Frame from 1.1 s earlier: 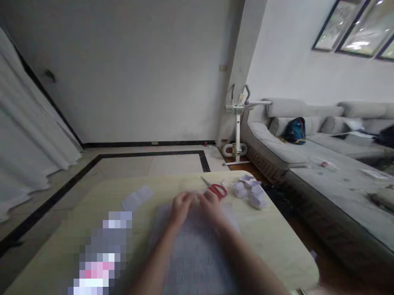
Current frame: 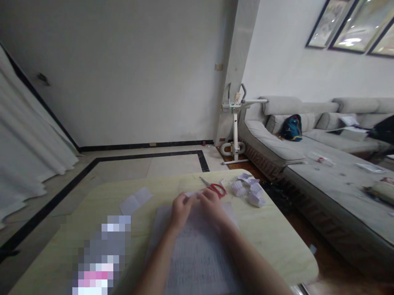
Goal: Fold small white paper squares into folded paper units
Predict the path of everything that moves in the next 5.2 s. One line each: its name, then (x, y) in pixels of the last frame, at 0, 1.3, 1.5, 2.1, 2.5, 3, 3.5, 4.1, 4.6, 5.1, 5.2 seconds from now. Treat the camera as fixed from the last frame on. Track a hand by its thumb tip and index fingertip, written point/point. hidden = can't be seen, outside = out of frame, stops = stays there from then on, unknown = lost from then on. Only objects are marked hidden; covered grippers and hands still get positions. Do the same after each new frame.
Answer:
left hand: (196, 196)/(195, 197) (192, 195)/(193, 187) (193, 193)/(193, 192) (194, 193)/(196, 199) (193, 193)/(195, 200) (195, 194)/(195, 200) (195, 194)/(194, 202) (193, 193)/(192, 203) (192, 192)/(191, 201) (191, 191)/(195, 201) (192, 191)/(196, 199)
right hand: (198, 193)/(197, 198) (199, 192)/(196, 194) (197, 195)/(195, 197) (198, 195)/(198, 197) (198, 193)/(198, 197) (197, 192)/(197, 198) (200, 191)/(201, 199) (200, 191)/(202, 200) (197, 196)/(197, 187) (199, 196)/(196, 192) (198, 198)/(194, 194)

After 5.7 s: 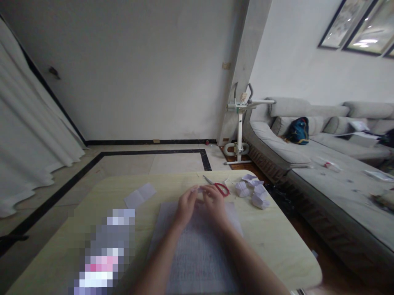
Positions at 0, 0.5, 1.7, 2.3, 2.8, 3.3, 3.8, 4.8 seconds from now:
left hand: (198, 191)/(199, 186) (197, 190)/(197, 185) (199, 195)/(200, 196) (201, 195)/(200, 195) (200, 194)/(201, 197) (195, 191)/(196, 193) (197, 192)/(198, 192) (192, 190)/(196, 187)
right hand: (205, 193)/(200, 189) (202, 196)/(201, 194) (203, 197)/(203, 198) (201, 195)/(203, 198) (200, 197)/(202, 196) (200, 196)/(199, 194) (202, 194)/(200, 195) (203, 188)/(202, 190)

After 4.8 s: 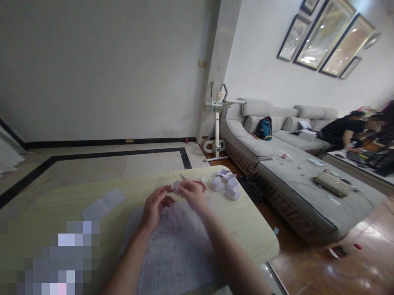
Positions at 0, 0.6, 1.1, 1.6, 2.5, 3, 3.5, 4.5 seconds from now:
small folded white paper unit: (177, 188) (239, 190) (237, 193) (223, 199) (193, 194) (186, 197) (179, 194) (175, 193)
small folded white paper unit: (233, 193) (233, 193) (231, 194) (218, 192) (178, 195) (180, 198) (176, 194) (172, 193)
left hand: (166, 191)/(171, 188) (170, 193)/(174, 190) (172, 194)/(175, 193) (175, 195)/(178, 196) (176, 192)/(181, 190) (181, 195)/(186, 193) (176, 192)/(180, 189) (171, 190)/(173, 184)
right hand: (178, 188)/(178, 190) (239, 190)/(238, 189) (235, 200)/(235, 202) (224, 204)/(222, 205) (194, 195)/(194, 196) (189, 198)/(189, 201) (181, 195)/(181, 195) (179, 197)/(177, 187)

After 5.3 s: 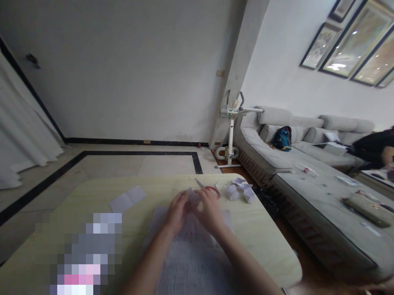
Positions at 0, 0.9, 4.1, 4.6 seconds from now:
small folded white paper unit: (194, 197) (248, 200) hidden hidden
small folded white paper unit: (193, 197) (247, 200) hidden hidden
small creased white paper sheet: (127, 199) (127, 199) (176, 178) (194, 198)
right hand: (193, 205)/(194, 193) (249, 204)/(249, 197) (178, 183)/(179, 172) (211, 224)/(214, 204)

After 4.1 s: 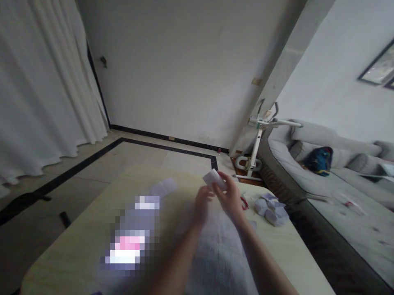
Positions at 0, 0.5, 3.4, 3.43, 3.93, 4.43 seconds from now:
small creased white paper sheet: (214, 179) (226, 203) (219, 194) (219, 194) (222, 197) (225, 200)
right hand: (214, 185)/(216, 174) (241, 234)/(246, 214) unknown

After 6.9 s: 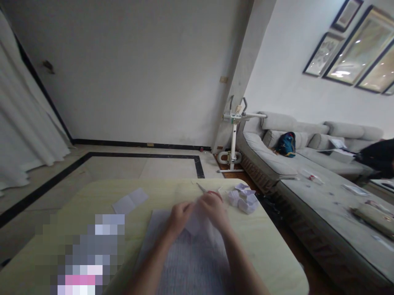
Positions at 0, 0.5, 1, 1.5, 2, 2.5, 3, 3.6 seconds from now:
small creased white paper sheet: (197, 218) (196, 208) (197, 207) (197, 211) stops
left hand: (194, 203)/(196, 208) (191, 200)/(189, 203) (189, 199)/(188, 204) (194, 202)/(194, 207) (196, 204)/(194, 208) (195, 202)/(192, 208) (196, 204)/(194, 209) (195, 202)/(196, 205)
right hand: (201, 199)/(199, 202) (208, 196)/(207, 197) (209, 196)/(204, 195) (201, 200)/(199, 197) (203, 199)/(199, 202) (201, 201)/(199, 205) stops

